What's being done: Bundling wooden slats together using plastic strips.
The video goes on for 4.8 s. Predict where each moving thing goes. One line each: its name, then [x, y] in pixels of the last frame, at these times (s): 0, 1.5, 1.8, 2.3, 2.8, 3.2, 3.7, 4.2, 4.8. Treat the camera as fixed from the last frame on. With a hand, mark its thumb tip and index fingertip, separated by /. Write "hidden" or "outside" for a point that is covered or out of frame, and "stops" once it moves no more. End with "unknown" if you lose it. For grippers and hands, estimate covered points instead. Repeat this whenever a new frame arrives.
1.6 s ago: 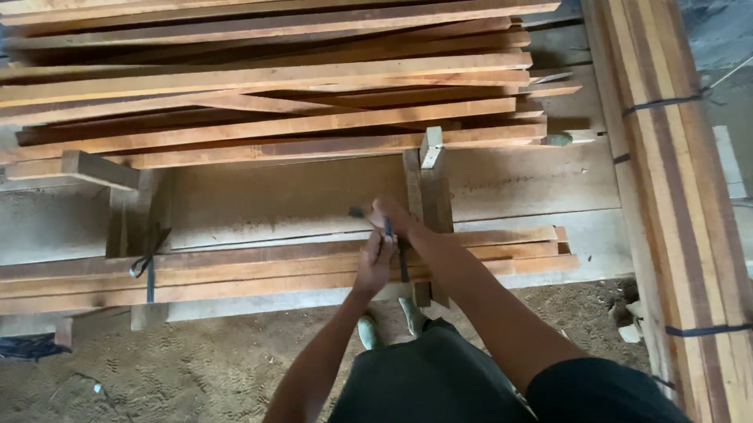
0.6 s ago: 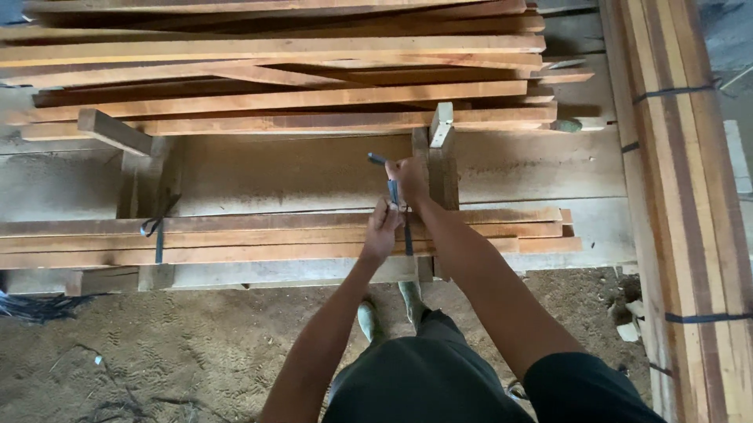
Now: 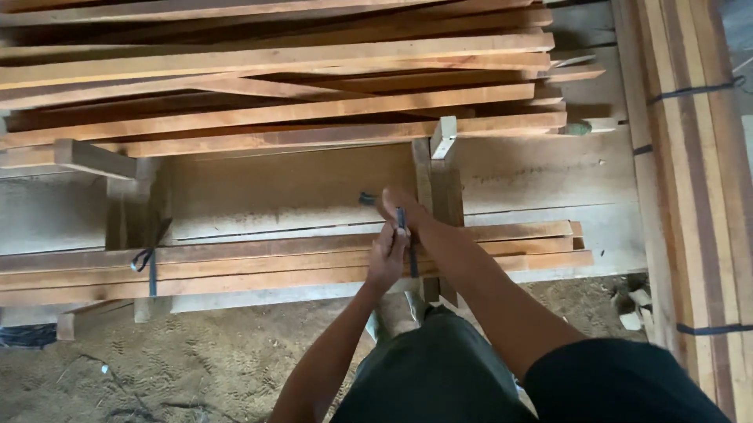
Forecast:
black plastic strip: [406, 229] [406, 254] [403, 250] [401, 238] [405, 242] [403, 240] [403, 236] [402, 238] [406, 250]
left hand: [398, 230]/[407, 238] [389, 225]/[390, 220] [392, 243]/[382, 239] [393, 225]/[392, 238] [408, 230]/[401, 245] [408, 238]/[397, 239] [409, 231]/[402, 227] [410, 234]/[400, 239] [406, 249]/[384, 239]
right hand: [385, 212]/[394, 212] [405, 258]/[411, 265] [403, 248]/[419, 263] [414, 239]/[412, 236] [427, 223]/[421, 227] [398, 218]/[404, 237] [395, 212]/[395, 196] [410, 240]/[401, 228] [409, 245]/[409, 242]

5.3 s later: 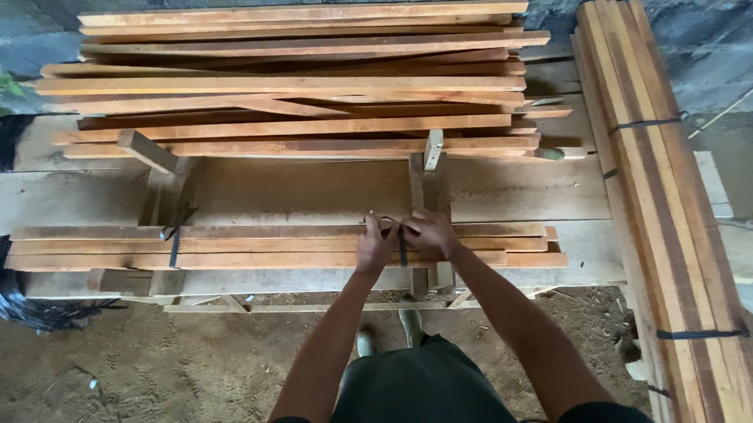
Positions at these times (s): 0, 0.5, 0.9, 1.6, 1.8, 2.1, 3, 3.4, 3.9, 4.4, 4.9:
black plastic strip: [401, 233] [405, 230] [405, 232] [404, 230] [403, 230] [403, 233] [402, 231] [399, 234] [424, 227] stops
left hand: [400, 225]/[380, 226] [401, 225]/[399, 222] [407, 228]/[402, 224] [403, 233]/[397, 235] [399, 230]/[397, 230] [398, 225]/[398, 229] [401, 236]/[397, 240] [394, 232]/[395, 239] [342, 223]/[335, 229] [335, 223]/[329, 227] [338, 222]/[330, 222]
right hand: [402, 230]/[404, 224] [407, 225]/[408, 229] [407, 223]/[409, 227] [413, 202]/[413, 211] [411, 212]/[413, 210] [411, 212]/[415, 219] [387, 203]/[393, 203] [384, 195]/[394, 200] [377, 217]/[388, 221] [376, 230]/[389, 228] [378, 227]/[391, 230]

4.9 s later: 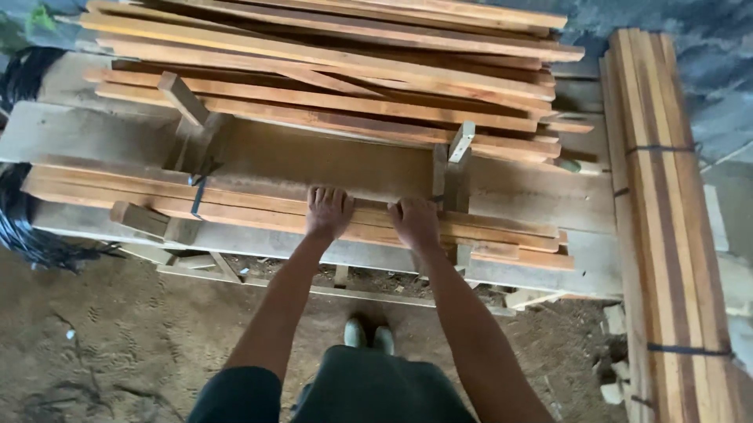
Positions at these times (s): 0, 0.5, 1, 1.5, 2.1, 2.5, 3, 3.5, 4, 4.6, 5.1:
bundle of wooden slats: [294, 216] [287, 218] [296, 220] [289, 217] [283, 214] [283, 213] [294, 188] stops
black plastic strip: [438, 204] [438, 204] [438, 204] [438, 204] [438, 204] [432, 226] [442, 200] [444, 202] hidden hidden hidden
left hand: [351, 198]/[343, 198] [352, 206]/[345, 207] [341, 221]/[341, 194] [274, 208]/[274, 188] [254, 230]/[245, 178] [253, 226]/[248, 180] [255, 177]/[245, 155] [310, 185]/[310, 162] [247, 188]/[237, 151] [243, 188]/[224, 153] [313, 211]/[300, 163]
right hand: [391, 208]/[402, 213] [389, 214]/[402, 222] [351, 213]/[367, 199] [296, 214]/[314, 191] [358, 244]/[365, 195] [361, 243]/[365, 196] [368, 186]/[388, 174] [304, 188]/[312, 172] [372, 203]/[391, 169] [379, 206]/[407, 176] [379, 210]/[404, 182]

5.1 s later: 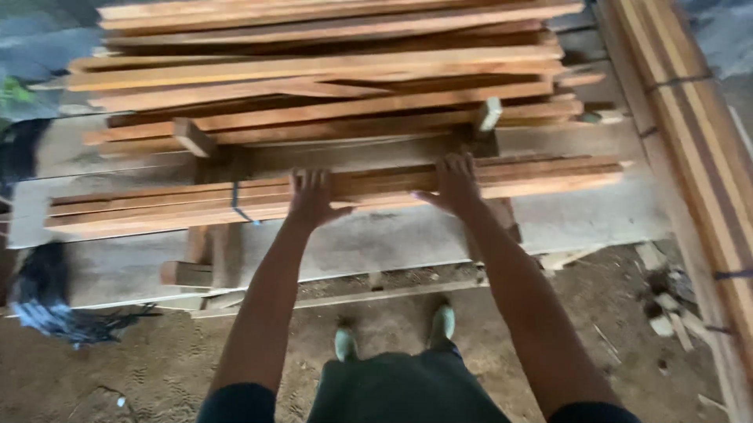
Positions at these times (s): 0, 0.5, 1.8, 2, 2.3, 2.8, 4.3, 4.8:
left hand: [353, 214]/[329, 170] [415, 203]/[408, 165] [474, 194]/[462, 159] [475, 195]/[459, 159] [471, 191]/[461, 158] [473, 191]/[459, 159] [410, 204]/[395, 167] [297, 215]/[294, 172]
right hand: [416, 198]/[436, 165] [452, 200]/[446, 154] [534, 190]/[529, 153] [557, 188]/[546, 150] [554, 186]/[544, 151] [520, 186]/[529, 150] [421, 201]/[418, 163] [415, 199]/[414, 167]

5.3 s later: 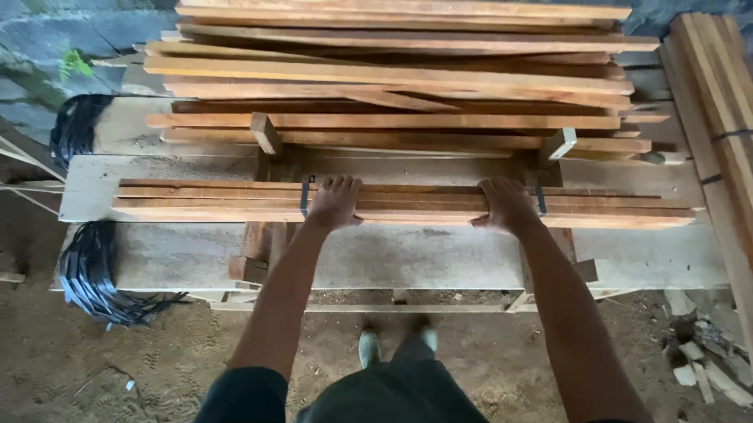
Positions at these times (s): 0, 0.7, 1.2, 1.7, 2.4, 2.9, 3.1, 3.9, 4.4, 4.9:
bundle of wooden slats: [406, 204] [391, 203] [393, 211] [387, 208] [361, 215] [361, 221] [360, 222] [372, 218] [375, 214] [380, 215]
black plastic strip: [541, 201] [537, 203] [531, 211] [491, 205] [453, 214] [442, 222] [443, 226] [458, 218] [463, 214] [471, 215]
left hand: [354, 221]/[355, 185] [355, 222]/[356, 188] [339, 222]/[347, 188] [216, 228]/[203, 188] [215, 228]/[203, 189] [133, 191]/[155, 197] [111, 186]/[137, 178] [130, 190]/[147, 188] [137, 188]/[154, 184] [143, 194]/[145, 188]
right hand: [474, 224]/[481, 187] [469, 224]/[474, 189] [420, 227]/[431, 192] [285, 225]/[296, 187] [278, 229]/[291, 195] [260, 230]/[282, 196] [230, 230]/[253, 195] [222, 229]/[243, 191] [225, 227]/[237, 191] [241, 227]/[244, 189]

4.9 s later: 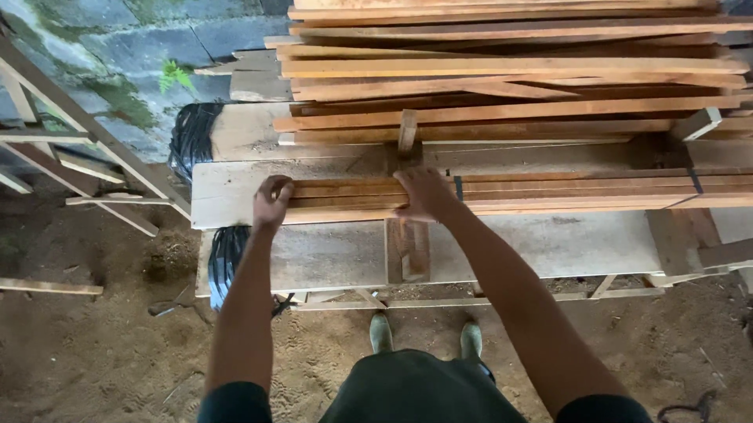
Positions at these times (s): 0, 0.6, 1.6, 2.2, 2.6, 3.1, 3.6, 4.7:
black plastic strip: [695, 183] [711, 183] [709, 177] [707, 178] [705, 180] [709, 182] [705, 190] [689, 176]
left hand: [294, 187]/[292, 181] [437, 203]/[416, 175] [494, 209]/[503, 175] [495, 206]/[500, 175] [495, 207]/[498, 174] [497, 211]/[499, 173] [502, 218]/[493, 175] [540, 181]/[536, 158]
right hand: [397, 214]/[397, 177] [493, 212]/[496, 171] [572, 206]/[574, 171] [571, 205]/[575, 167] [605, 203]/[616, 170] [605, 207]/[616, 178] [610, 201]/[611, 172] [554, 185]/[557, 157]

